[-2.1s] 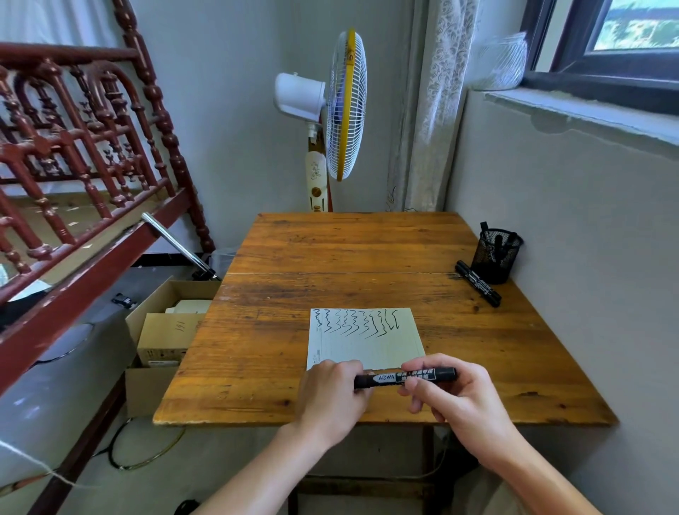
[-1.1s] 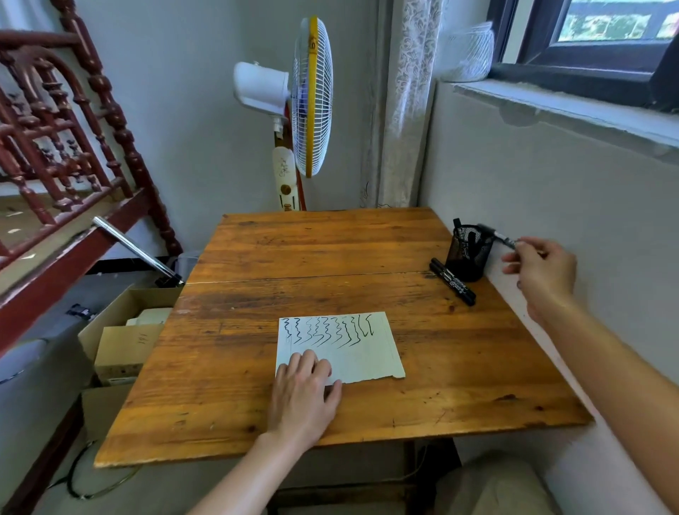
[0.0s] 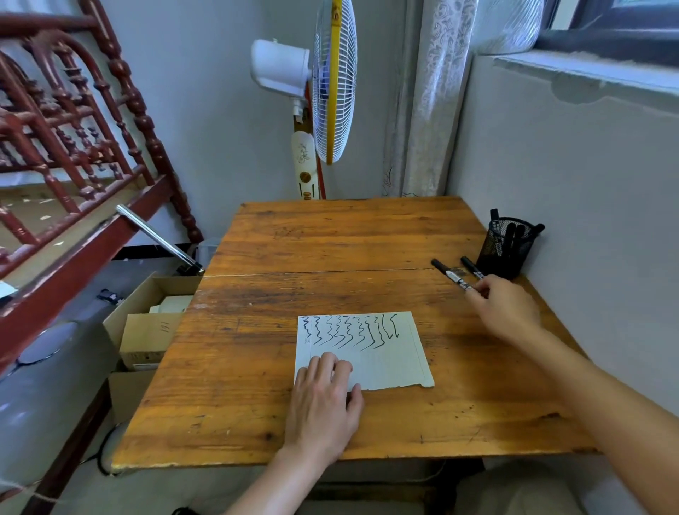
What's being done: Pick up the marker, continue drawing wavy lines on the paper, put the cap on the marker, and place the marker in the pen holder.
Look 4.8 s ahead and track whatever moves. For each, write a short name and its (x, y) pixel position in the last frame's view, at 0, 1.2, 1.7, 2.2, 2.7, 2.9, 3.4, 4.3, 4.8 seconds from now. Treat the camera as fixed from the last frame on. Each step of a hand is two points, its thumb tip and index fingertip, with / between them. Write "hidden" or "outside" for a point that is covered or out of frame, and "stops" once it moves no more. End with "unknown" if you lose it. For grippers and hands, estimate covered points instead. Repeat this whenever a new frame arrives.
black marker: (458, 279) (425, 378) (461, 335) (434, 318) (431, 325) (438, 334) (450, 325) (425, 399) (419, 414)
left hand: (360, 386)/(352, 375) (386, 382)/(381, 380) (337, 353)/(339, 361) (366, 382)/(367, 365) (366, 381)/(368, 365) (366, 381)/(368, 367) (366, 381)/(368, 366) (372, 389)/(350, 410) (383, 411)/(377, 408)
right hand: (468, 290)/(473, 295) (417, 363)/(426, 392) (455, 321)/(450, 334) (424, 314)/(423, 313) (423, 323)/(422, 323) (430, 332)/(428, 335) (443, 318)/(439, 316) (432, 379)/(423, 391) (415, 404)/(419, 422)

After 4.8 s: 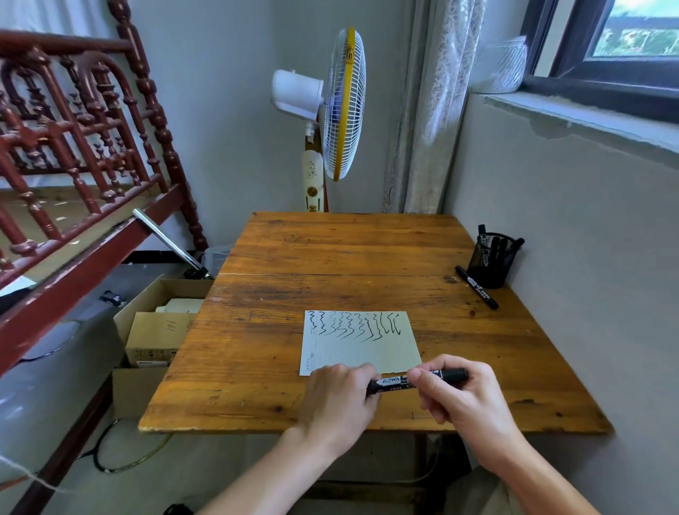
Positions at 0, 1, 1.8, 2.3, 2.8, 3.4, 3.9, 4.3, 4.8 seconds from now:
black marker: (412, 380) (538, 223) hidden hidden hidden hidden hidden hidden hidden
black marker: (476, 288) (476, 288) (473, 285) (406, 354) (405, 389) (414, 368) (444, 319) (424, 323) (428, 331)
left hand: (382, 383)/(377, 381) (375, 373)/(368, 366) (373, 369)/(366, 366) (369, 377)/(364, 350) (384, 403)/(359, 422) (388, 376)/(376, 392) (361, 362)/(359, 361) (364, 370)/(366, 352) (363, 371)/(365, 352)
right hand: (409, 370)/(412, 385) (544, 221)/(538, 218) (474, 295)/(487, 295) (416, 352)/(409, 356) (395, 377)/(405, 396) (407, 352)/(415, 377) (436, 314)/(432, 315) (417, 322)/(416, 313) (420, 331)/(418, 322)

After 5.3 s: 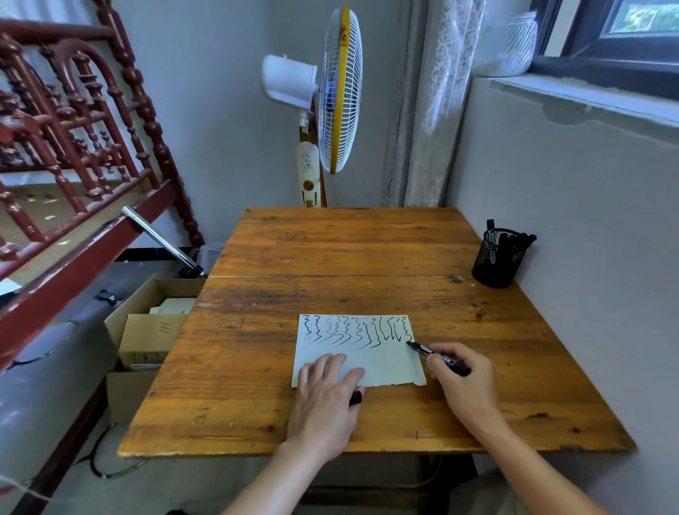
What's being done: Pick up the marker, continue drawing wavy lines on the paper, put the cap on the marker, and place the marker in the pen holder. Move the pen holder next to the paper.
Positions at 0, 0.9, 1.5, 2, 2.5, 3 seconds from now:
black marker: (438, 358) (442, 413) (420, 433) (438, 397) (555, 220) (516, 231)
left hand: (362, 387)/(364, 363) (372, 383)/(356, 415) (392, 414)/(379, 423) (394, 386)/(386, 382) (361, 389)/(350, 382) (360, 387)/(351, 379)
right hand: (429, 355)/(425, 347) (455, 396)/(447, 414) (424, 442)/(416, 431) (455, 391)/(446, 398) (564, 218)/(561, 216) (519, 217)/(523, 235)

